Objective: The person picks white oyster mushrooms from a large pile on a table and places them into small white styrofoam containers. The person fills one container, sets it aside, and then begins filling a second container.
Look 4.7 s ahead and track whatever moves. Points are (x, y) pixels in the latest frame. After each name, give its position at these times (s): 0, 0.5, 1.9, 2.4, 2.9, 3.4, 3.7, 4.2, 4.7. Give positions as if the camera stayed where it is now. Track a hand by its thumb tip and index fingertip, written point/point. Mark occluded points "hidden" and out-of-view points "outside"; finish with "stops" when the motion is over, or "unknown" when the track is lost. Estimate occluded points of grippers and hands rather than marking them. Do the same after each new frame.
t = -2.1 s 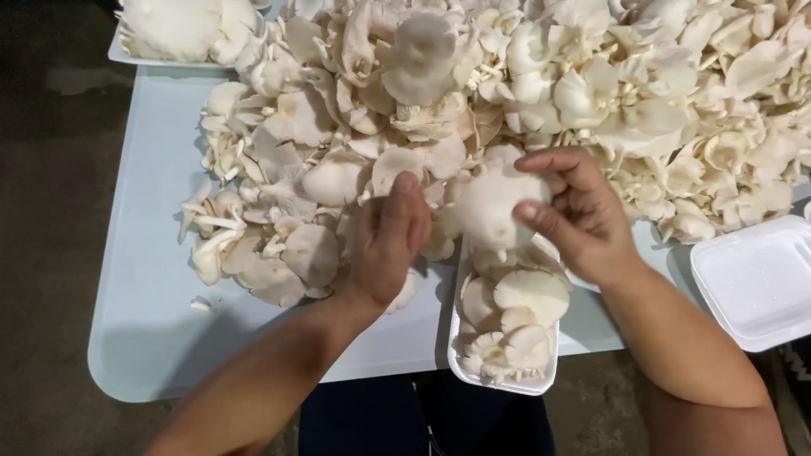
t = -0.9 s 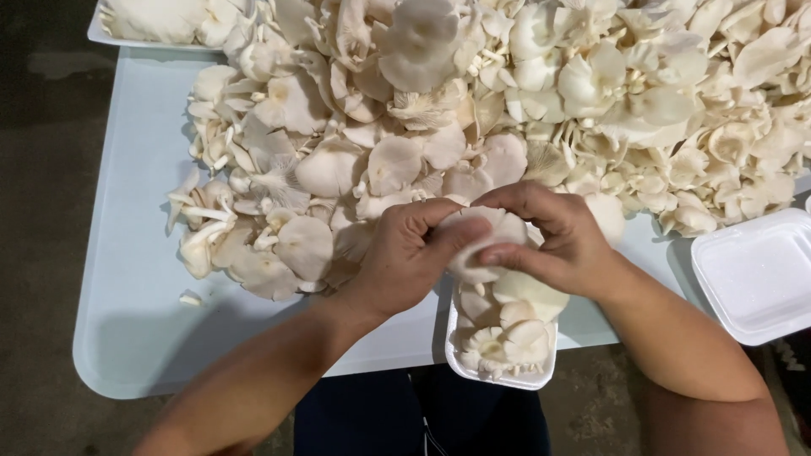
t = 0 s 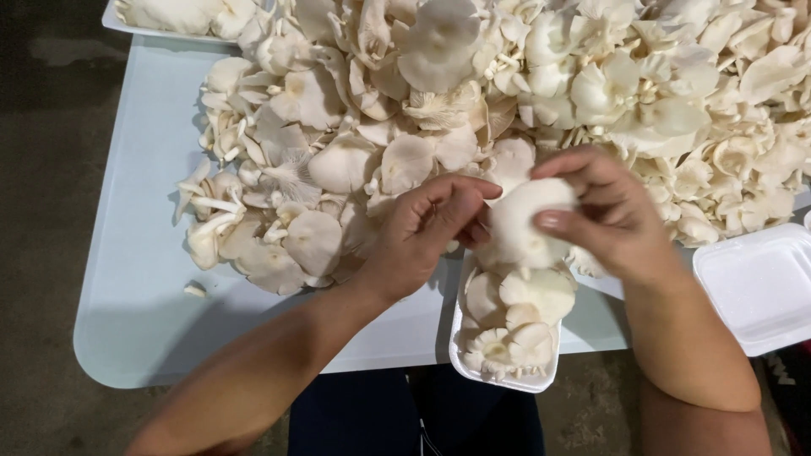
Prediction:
large white oyster mushroom cap: (530, 222) (553, 297) (535, 180) (522, 186) (533, 187) stops
left hand: (469, 198)/(497, 196) (495, 225)/(504, 219) (473, 290)/(478, 289) (483, 297)/(489, 287) (487, 249)/(495, 252) (549, 357)/(567, 338) (543, 343)/(554, 330) (548, 358)/(577, 330) (555, 370)/(574, 321)
right hand: (541, 217)/(538, 180) (568, 290)/(536, 276) (560, 175)/(535, 152) (533, 184)/(524, 153) (643, 116)/(626, 111) outside outside/(810, 68) (696, 110)/(699, 72) (575, 98)/(588, 48)

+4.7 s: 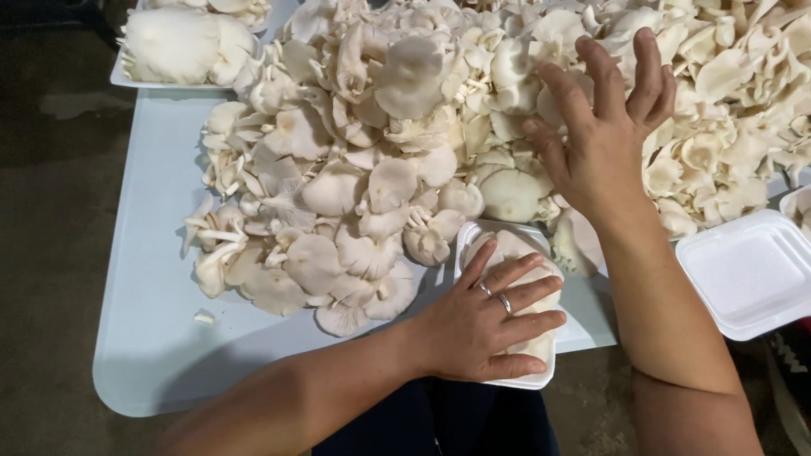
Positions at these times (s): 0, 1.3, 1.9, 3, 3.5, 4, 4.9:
small round oyster mushroom: hidden hidden hidden (236, 135) (463, 213) (476, 216) (458, 216)
left hand: (544, 366)/(559, 318) (540, 352)/(542, 316) (176, 166)/(154, 178) (210, 151)/(225, 135) (440, 198)/(441, 187) (454, 206)/(465, 199) (480, 236)/(459, 216)
right hand: (534, 113)/(542, 69) (469, 189)/(453, 178) (482, 176)/(481, 172) (496, 189)/(493, 188) (483, 232)/(489, 176) (486, 238)/(483, 213) (486, 214)/(477, 194)

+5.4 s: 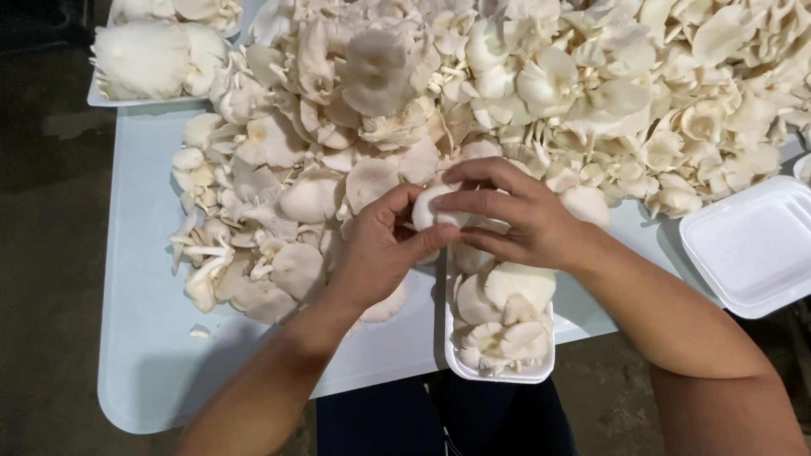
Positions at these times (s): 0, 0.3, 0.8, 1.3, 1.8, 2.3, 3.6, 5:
large white oyster mushroom cap: (490, 187) (490, 187) (490, 187) (490, 187) (490, 187) (490, 187) (497, 191) (517, 290)
small round oyster mushroom: (437, 208) (435, 205) (432, 204) (432, 202) (435, 206) (423, 210) (424, 224) (424, 224)
left hand: (459, 226)/(445, 212) (453, 223)/(445, 206) (441, 218)/(434, 202) (441, 218)/(433, 205) (444, 222)/(437, 210) (430, 220)/(430, 184) (456, 326)/(457, 307) (449, 252)/(462, 241)
right hand: (450, 227)/(435, 201) (455, 223)/(455, 207) (491, 188)/(496, 171) (541, 238)/(535, 242) (540, 299)/(528, 287) (484, 179)/(491, 177) (505, 194)/(510, 178) (532, 293)/(513, 288)

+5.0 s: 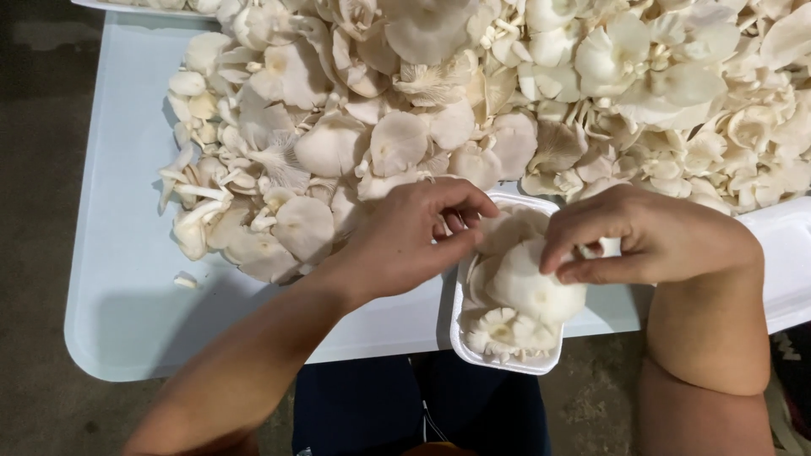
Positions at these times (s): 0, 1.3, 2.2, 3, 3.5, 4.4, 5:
large white oyster mushroom cap: (537, 281) (530, 266) stops
small round oyster mushroom: (450, 198) (450, 198) (456, 196) (459, 196) (454, 220) (452, 229) (452, 229)
left hand: (480, 232)/(494, 222) (541, 330)/(562, 286) (398, 204)/(442, 196) (451, 214)/(437, 202) (440, 191)/(430, 215) (481, 204)/(464, 193) (468, 191)/(467, 190)
right hand: (564, 287)/(544, 280) (577, 159)/(570, 152) (531, 168)/(527, 157) (526, 177)/(524, 160) (523, 182)/(523, 161) (503, 170)/(500, 161) (495, 176)/(500, 154)

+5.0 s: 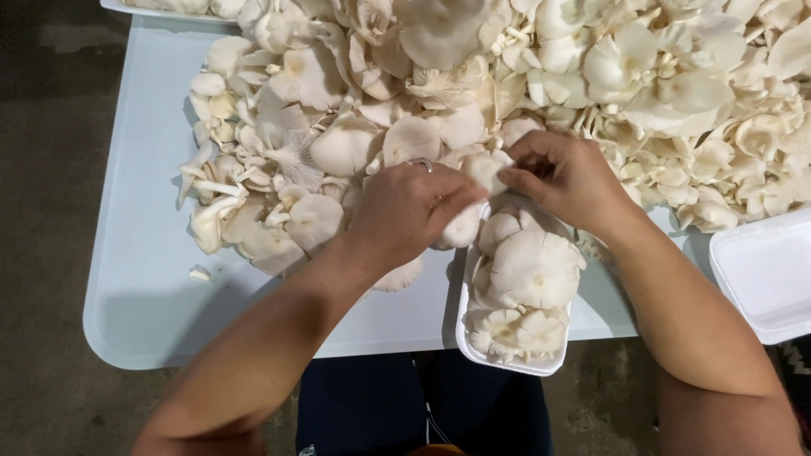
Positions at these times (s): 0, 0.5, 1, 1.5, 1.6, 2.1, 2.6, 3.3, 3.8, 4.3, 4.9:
large white oyster mushroom cap: (536, 269) (536, 269) (536, 269) (536, 269) (536, 269) (536, 269) (538, 268) outside outside outside outside
white styrofoam container: (516, 284) (516, 284) (516, 284) (516, 284) (516, 284) (516, 284) (521, 285) outside outside outside (797, 294)
white styrofoam container: (768, 276) (768, 276) (768, 276) (768, 276) (768, 276) (768, 276) (768, 276) (768, 276) outside (584, 383) (557, 338)
white styrofoam container: hidden hidden hidden hidden hidden hidden hidden hidden hidden (556, 365) (550, 332)
left hand: (479, 192)/(477, 192) (430, 221)/(455, 215) (438, 213)/(456, 220) (489, 228)/(502, 203) (490, 246)/(511, 225) (474, 244)/(525, 224) (477, 234)/(532, 217) (516, 257)/(557, 245) (728, 315)/(793, 311) (577, 453)/(589, 432) (565, 393)/(546, 411)
right hand: (505, 179)/(509, 158) (545, 197)/(523, 184) (518, 221)/(498, 213) (540, 203)/(508, 205) (544, 199)/(515, 196) (651, 277)/(639, 258) (547, 358)/(561, 301) outside outside outside (692, 400)/(688, 363)

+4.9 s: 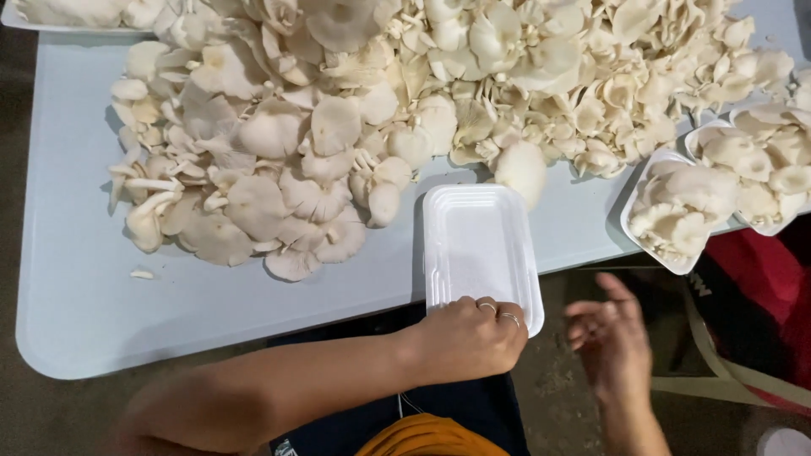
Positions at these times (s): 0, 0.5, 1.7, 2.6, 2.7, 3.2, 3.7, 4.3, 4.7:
white styrofoam container: (482, 260) (482, 224) (558, 213) (553, 222) stops
white styrofoam container: (482, 265) (481, 230) (467, 247) (423, 274) (422, 273) (423, 268) (429, 256) (436, 248) (445, 243)
left hand: (500, 312)/(487, 332) (469, 228)/(470, 184) (407, 199)/(415, 198) (413, 200)/(421, 189) (412, 201)/(419, 191) (407, 196)/(420, 180) (407, 191)/(407, 185) (389, 177)/(396, 182) (400, 174)/(391, 180)
right hand: (606, 306)/(600, 280) (523, 267)/(537, 218) (590, 245)/(582, 235) (488, 164)/(492, 156) (486, 160)/(493, 156) (501, 157)/(502, 158) (509, 377)/(486, 372) (463, 386)/(458, 376) (456, 398)/(465, 391)

